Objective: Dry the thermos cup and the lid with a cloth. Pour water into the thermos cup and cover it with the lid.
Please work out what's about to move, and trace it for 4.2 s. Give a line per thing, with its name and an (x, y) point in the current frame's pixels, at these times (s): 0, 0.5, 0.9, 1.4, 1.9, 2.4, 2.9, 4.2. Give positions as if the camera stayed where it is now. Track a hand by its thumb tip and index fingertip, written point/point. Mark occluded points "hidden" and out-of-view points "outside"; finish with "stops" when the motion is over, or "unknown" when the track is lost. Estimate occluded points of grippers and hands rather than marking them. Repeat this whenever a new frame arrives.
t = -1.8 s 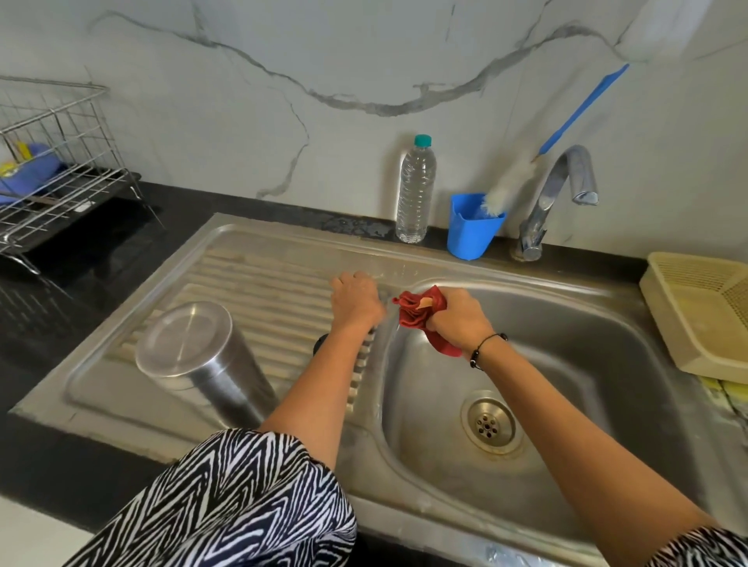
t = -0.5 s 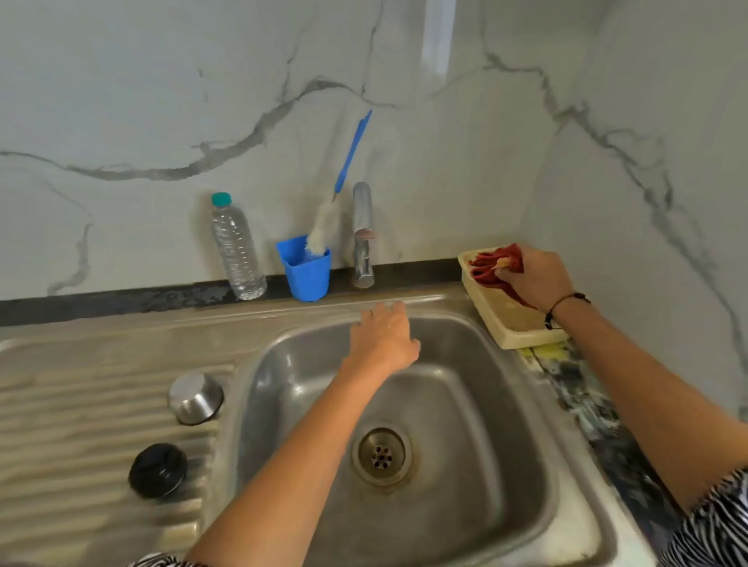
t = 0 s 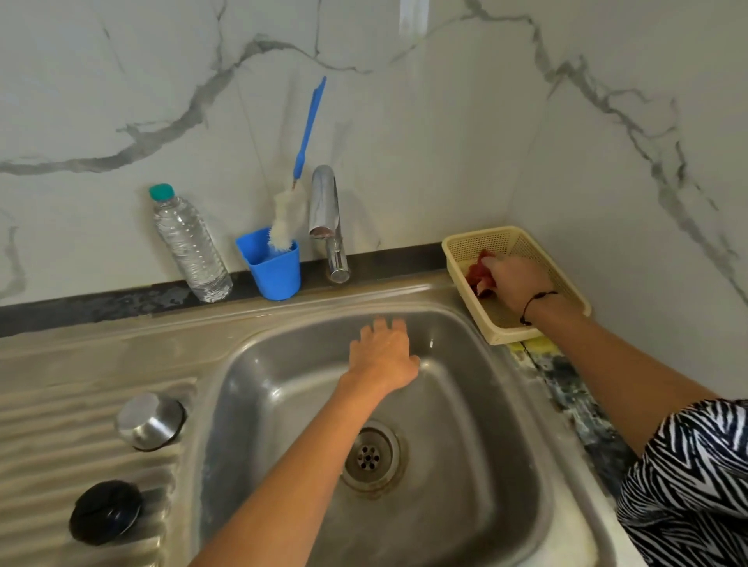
red cloth: (482, 275) (486, 297) (491, 323) stops
left hand: (416, 354)/(399, 318) (383, 364)/(361, 320) (21, 526)/outside outside outside outside outside (185, 302)/(170, 282)
right hand: (486, 275)/(483, 270) (442, 297)/(427, 268) (130, 499)/(93, 523) outside outside outside outside (168, 215)/(166, 191)

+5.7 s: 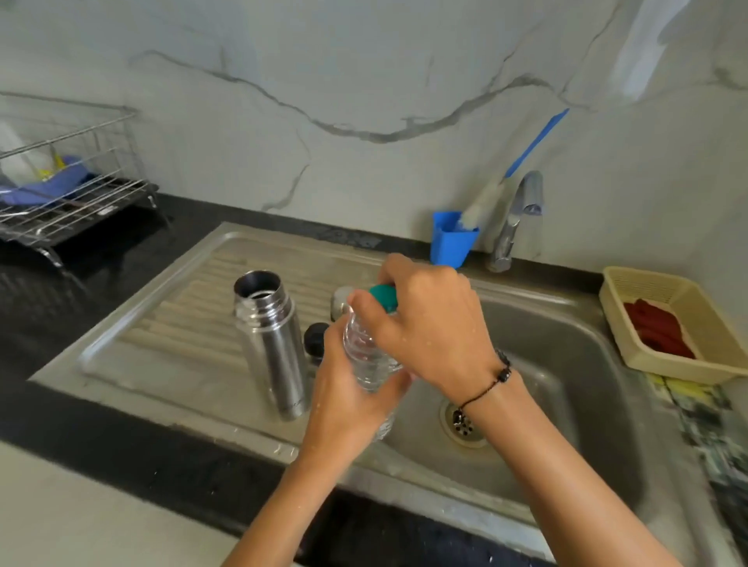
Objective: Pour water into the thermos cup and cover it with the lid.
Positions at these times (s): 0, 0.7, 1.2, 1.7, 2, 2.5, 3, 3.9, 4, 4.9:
clear plastic water bottle: (372, 362) (327, 428) (331, 427) (332, 431) (329, 426) (315, 441) (310, 443) (320, 433) (334, 422) (346, 293)
teal bottle cap: (383, 297) (319, 382) (317, 379) (322, 387) (318, 384) (376, 447) (370, 457) (358, 460) stops
left hand: (421, 373)/(373, 319) (373, 437)/(322, 379) (361, 447)/(334, 387) (358, 454)/(335, 389) (356, 453)/(331, 383) (342, 468)/(316, 401) (342, 472)/(311, 396) (348, 464)/(328, 379) (358, 452)/(334, 373) (293, 340)/(263, 300)
right hand: (347, 286)/(383, 290) (280, 372)/(328, 371) (282, 375)/(315, 360) (277, 393)/(317, 373) (320, 391)/(296, 387) (380, 452)/(362, 440) (367, 458)/(351, 446) (347, 491)/(324, 400) (323, 487)/(330, 380) (342, 329)/(344, 263)

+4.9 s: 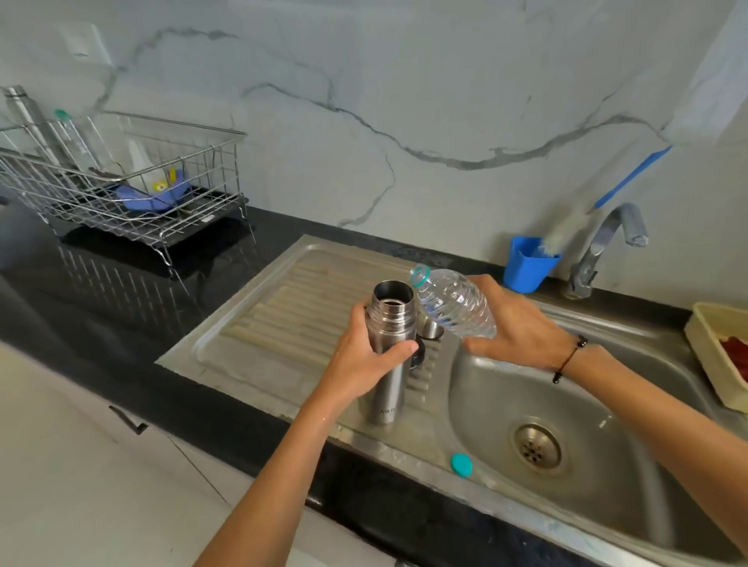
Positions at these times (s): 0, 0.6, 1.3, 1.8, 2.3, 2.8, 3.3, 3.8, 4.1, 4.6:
clear plastic water bottle: (462, 306) (474, 275) (477, 224) (479, 218) (479, 217) (481, 221) (488, 232) (493, 288) (460, 323) (437, 413)
left hand: (414, 346)/(386, 307) (412, 346)/(383, 302) (412, 345)/(383, 303) (414, 345)/(383, 300) (414, 345)/(382, 300) (414, 344)/(381, 299) (414, 345)/(381, 299) (414, 345)/(381, 300) (416, 345)/(373, 295) (436, 427)/(420, 380)
right hand: (457, 340)/(459, 279) (491, 302)/(462, 239) (483, 209)/(434, 208) (479, 208)/(433, 206) (480, 206)/(431, 205) (484, 213)/(435, 207) (493, 218)/(445, 211) (509, 300)/(479, 245) (452, 353)/(469, 291) (414, 461)/(427, 383)

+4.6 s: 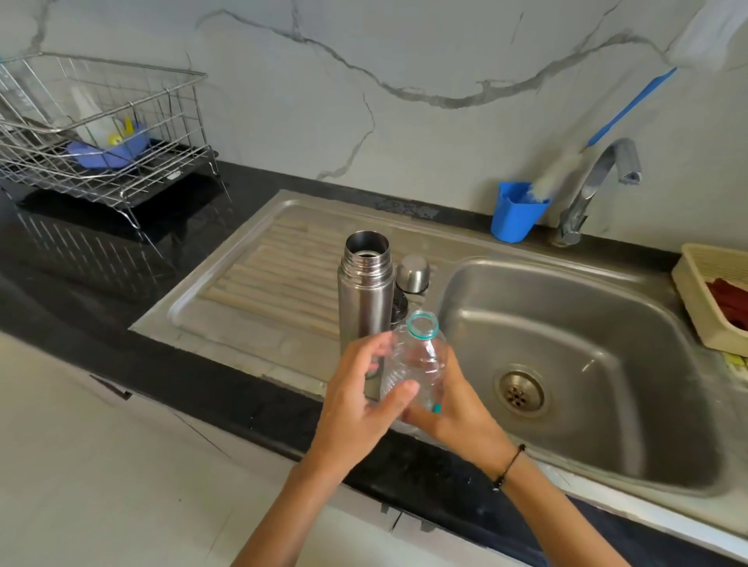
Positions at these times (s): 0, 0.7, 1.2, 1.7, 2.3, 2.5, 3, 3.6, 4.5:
clear plastic water bottle: (415, 366) (409, 367) (410, 367) (406, 375) (407, 376) (411, 375) (500, 232) (471, 165) (467, 169)
teal bottle cap: (436, 408) (440, 412) (427, 307) (418, 316) (418, 322) (427, 323) (530, 179) (483, 121) (478, 130)
left hand: (413, 380)/(397, 333) (424, 380)/(402, 329) (425, 377)/(404, 329) (424, 381)/(401, 335) (424, 385)/(396, 334) (430, 390)/(404, 333) (488, 238)/(476, 194) (459, 161)/(459, 149) (401, 179)/(402, 164)
right hand: (394, 413)/(407, 336) (440, 410)/(424, 399) (436, 313)/(414, 299) (386, 333)/(422, 300) (395, 328)/(404, 303) (438, 352)/(427, 310) (497, 263)/(499, 234) (475, 172)/(477, 165) (441, 214)/(446, 218)

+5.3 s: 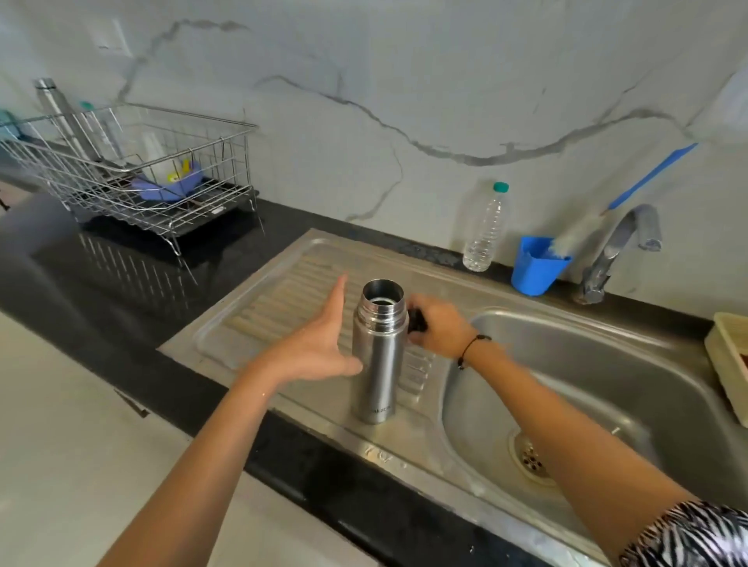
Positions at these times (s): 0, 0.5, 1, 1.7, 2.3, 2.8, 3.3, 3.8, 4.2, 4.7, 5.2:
black thermos stopper: (416, 319) (389, 268) (377, 279) (374, 290) (377, 292) (378, 297) (377, 294) (379, 298) (373, 297) (370, 306) (376, 303)
left hand: (362, 366)/(348, 273) (405, 336)/(382, 292) (404, 335)/(380, 294) (404, 336)/(385, 296) (402, 335)/(381, 295) (402, 335)/(380, 293) (403, 336)/(382, 295) (403, 337)/(380, 298) (407, 336)/(377, 302) (412, 338)/(383, 307) (410, 336)/(378, 309)
right hand: (409, 338)/(404, 311) (401, 287)/(369, 239) (395, 282)/(344, 258) (349, 299)/(402, 281) (357, 303)/(364, 270) (381, 311)/(343, 274) (358, 304)/(360, 265) (369, 314)/(346, 275) (356, 313)/(374, 282) (348, 317)/(364, 293) (352, 287)/(372, 290)

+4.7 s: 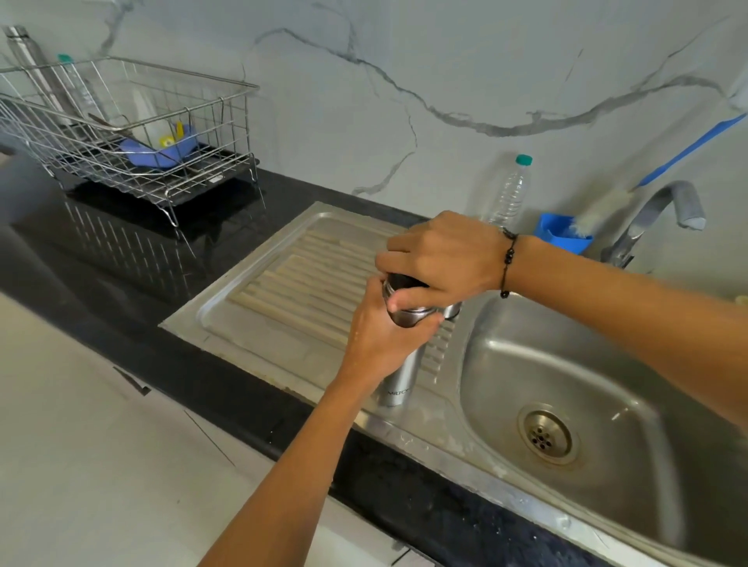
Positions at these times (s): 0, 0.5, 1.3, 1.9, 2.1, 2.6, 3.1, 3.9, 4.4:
steel thermos lid cup: (451, 311) (447, 309) (443, 307) (436, 237) (416, 266) (408, 279) (408, 283) (411, 278) (399, 285)
right hand: (379, 294)/(392, 268) (381, 261)/(401, 265) (439, 317)/(425, 290) (459, 254)/(408, 215) (438, 273)/(378, 255) (381, 270)/(406, 249) (411, 294)/(374, 263) (406, 244)/(402, 230) (359, 281)/(399, 247)

